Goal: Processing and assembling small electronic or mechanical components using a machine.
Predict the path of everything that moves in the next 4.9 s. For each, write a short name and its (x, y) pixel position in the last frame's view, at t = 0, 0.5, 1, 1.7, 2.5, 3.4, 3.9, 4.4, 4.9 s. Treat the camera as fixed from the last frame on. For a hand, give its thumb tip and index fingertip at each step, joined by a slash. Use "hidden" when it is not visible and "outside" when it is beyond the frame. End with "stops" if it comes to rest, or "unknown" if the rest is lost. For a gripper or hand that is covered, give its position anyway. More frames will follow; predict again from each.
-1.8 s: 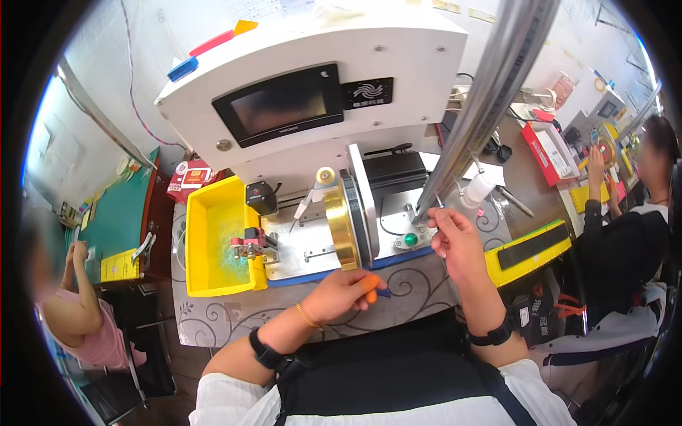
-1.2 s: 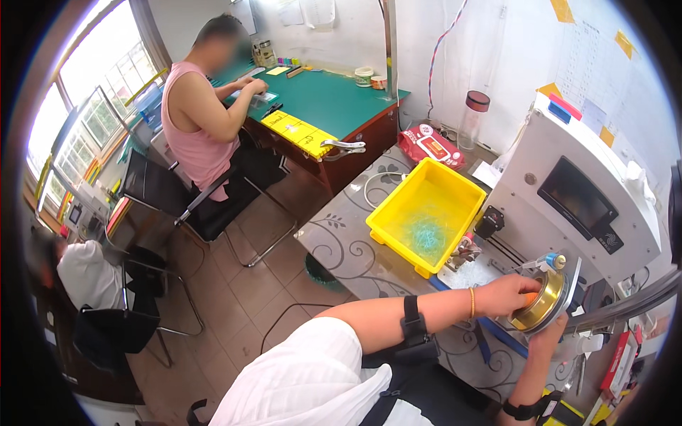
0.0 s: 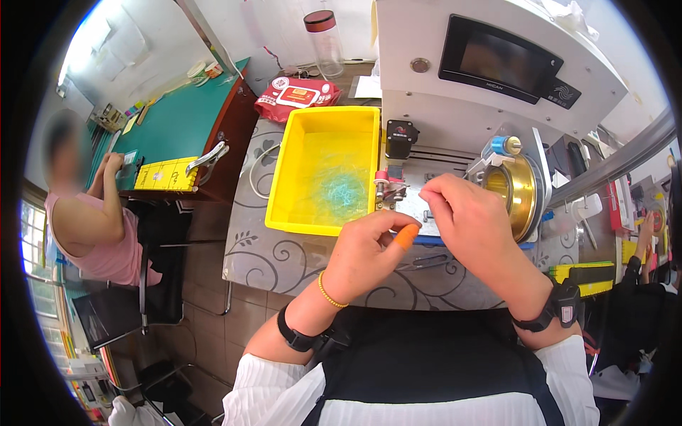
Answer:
brass winding wheel with blue thread spool: (514, 198) (514, 198) (514, 198) (500, 212) (490, 197) (476, 180) (482, 193) stops
left hand: (411, 234)/(412, 226) (428, 248)/(428, 241) (445, 253)/(447, 243) (446, 181)/(456, 178) (447, 205)/(449, 207) (404, 204)/(420, 204) (383, 201)/(378, 208) (377, 198)/(373, 200) (377, 196)/(374, 195)
right hand: (430, 195)/(440, 196) (425, 196)/(435, 196) (429, 197)/(435, 195) (462, 156)/(470, 149) (480, 216)/(483, 191) (431, 230)/(432, 220) (461, 284)/(464, 274) (469, 277)/(473, 270) (471, 274)/(473, 267)

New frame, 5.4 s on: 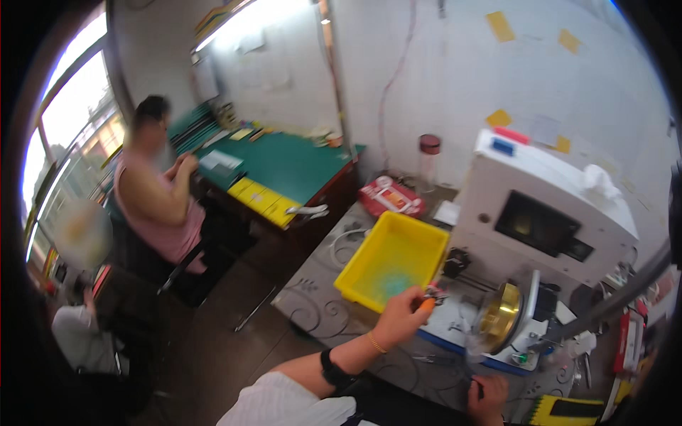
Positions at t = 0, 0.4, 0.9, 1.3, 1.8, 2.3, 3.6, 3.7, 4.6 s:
small white squeeze bottle: (583, 343) (583, 343) (583, 343) (583, 343) (583, 343) (582, 340) (494, 293) (493, 293) (505, 289)
left hand: (432, 304)/(426, 305) (428, 311)/(423, 308) (421, 309)/(414, 310) (420, 308)/(415, 309) (419, 310)/(418, 308) (410, 299)/(413, 299) (424, 317)/(424, 311) stops
right hand: (472, 384)/(475, 379) (475, 384)/(477, 379) (472, 386)/(474, 380) (471, 386)/(474, 380) (472, 387)/(474, 382) (575, 351)/(591, 340) (484, 303)/(506, 281) (481, 303)/(502, 281) (495, 295)/(513, 277)

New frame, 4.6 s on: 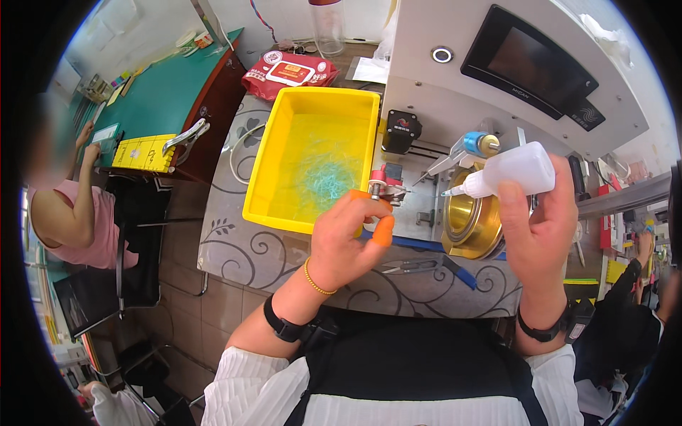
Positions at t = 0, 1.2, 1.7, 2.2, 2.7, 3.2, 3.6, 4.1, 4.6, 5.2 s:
small white squeeze bottle: (511, 174) (595, 221) (587, 230) stops
gray metal thread snips: (411, 266) (411, 266) (403, 268) (441, 279) (429, 201) (427, 198) (406, 244) (407, 296) (407, 296) hidden
left hand: (385, 220)/(383, 215) (360, 211)/(358, 209) (381, 208)/(382, 201) (431, 189)/(433, 178) (430, 166)/(427, 165) unknown
right hand: (501, 187)/(520, 155) (601, 226)/(607, 223) (413, 278)/(416, 264) (441, 295)/(452, 275) (434, 220)/(448, 213) (433, 215)/(446, 208) (411, 260)/(420, 243) (433, 202)/(439, 199) (447, 206)/(453, 204) (570, 229)/(562, 221)

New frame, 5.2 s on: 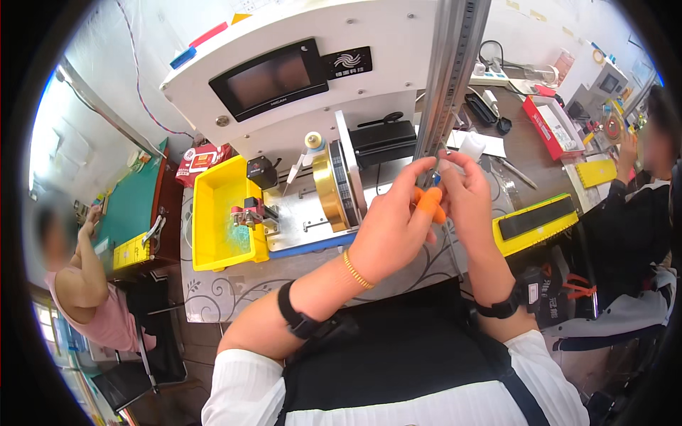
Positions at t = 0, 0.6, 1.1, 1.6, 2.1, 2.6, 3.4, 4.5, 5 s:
left hand: (434, 202)/(432, 169) (437, 178)/(440, 174) (438, 194)/(443, 196) (434, 251)/(442, 219) (498, 273)/(523, 238) (501, 269)/(527, 247) (467, 279)/(491, 250) (473, 277)/(492, 252) (481, 215)/(500, 212)
right hand: (447, 163)/(443, 160) (461, 138)/(456, 142) (463, 139)/(452, 141) (579, 206)/(579, 215) (529, 258)/(531, 262) (515, 252)/(519, 255) (498, 265)/(501, 263) (561, 307)/(564, 307) (561, 267)/(558, 268)

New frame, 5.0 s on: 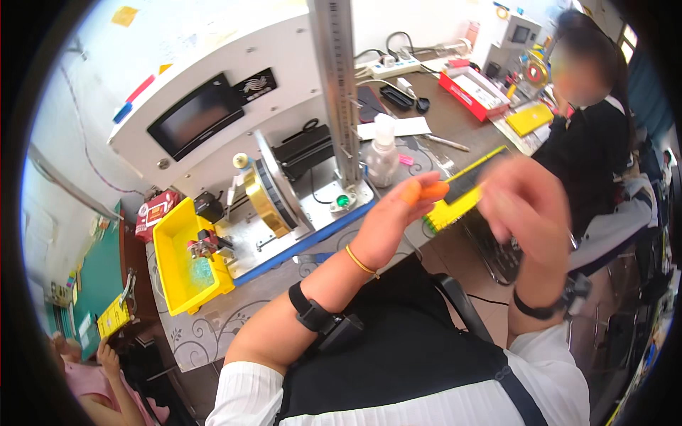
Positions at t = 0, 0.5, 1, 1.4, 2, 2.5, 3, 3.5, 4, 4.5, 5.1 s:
brass winding wheel with blue thread spool: (266, 202) (266, 202) (266, 202) (266, 202) (266, 202) (266, 202) (266, 202) (266, 202) (288, 194) (285, 211) (267, 195)
left hand: (411, 184)/(433, 177) (359, 161)/(380, 166) (349, 213)/(364, 225) (343, 229)/(355, 243) (276, 207)/(285, 188) (270, 217)/(269, 209) (233, 254)/(244, 254) (259, 263)/(268, 261) (231, 218)/(243, 205) (248, 212)/(260, 213) (250, 231)/(263, 217)
right hand: (497, 196)/(496, 198) (370, 100)/(372, 105) (374, 135)/(374, 139) (361, 176)/(354, 182) (311, 190)/(303, 184) (342, 186)/(338, 192) (239, 241)/(236, 235) (224, 230)/(229, 225) (239, 157)/(257, 149) (229, 214)/(228, 211) (251, 226)/(241, 222)

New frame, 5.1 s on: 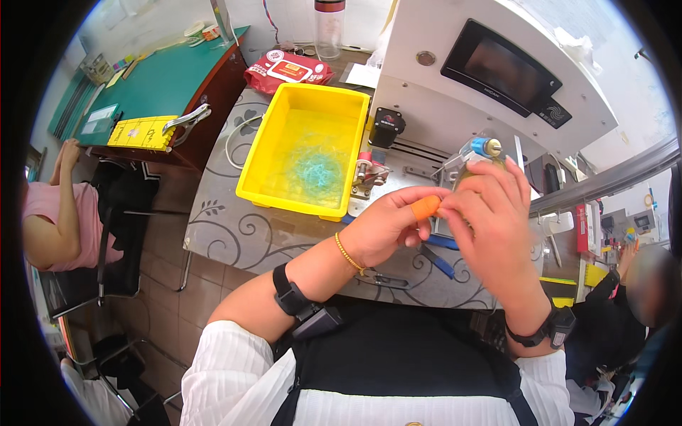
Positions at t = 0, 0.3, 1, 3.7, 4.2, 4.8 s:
brass winding wheel with blue thread spool: (472, 189) (459, 204) (443, 186) (461, 187) stops
left hand: (431, 201)/(444, 197) (421, 188)/(426, 189) (395, 186)/(415, 185) (355, 186)/(351, 190) stops
right hand: (454, 208)/(458, 200) (452, 204)/(454, 181) (425, 181)/(429, 178) unknown

